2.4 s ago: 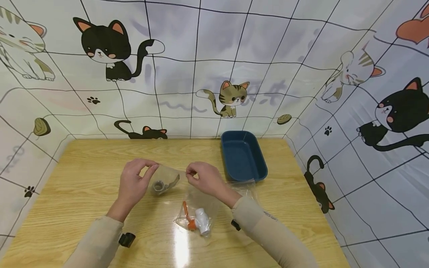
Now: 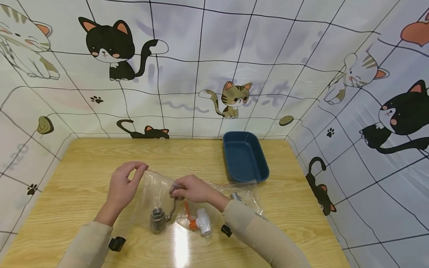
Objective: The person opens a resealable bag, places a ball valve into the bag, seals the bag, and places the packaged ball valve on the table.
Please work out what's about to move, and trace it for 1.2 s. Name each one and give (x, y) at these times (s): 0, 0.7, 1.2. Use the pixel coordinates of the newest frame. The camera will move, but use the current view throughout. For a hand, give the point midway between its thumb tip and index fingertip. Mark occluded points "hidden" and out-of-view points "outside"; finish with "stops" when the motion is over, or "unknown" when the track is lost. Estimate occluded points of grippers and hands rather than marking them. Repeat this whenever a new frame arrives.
left hand: (148, 167) (140, 169) (139, 171)
right hand: (174, 195) (174, 189) (175, 182)

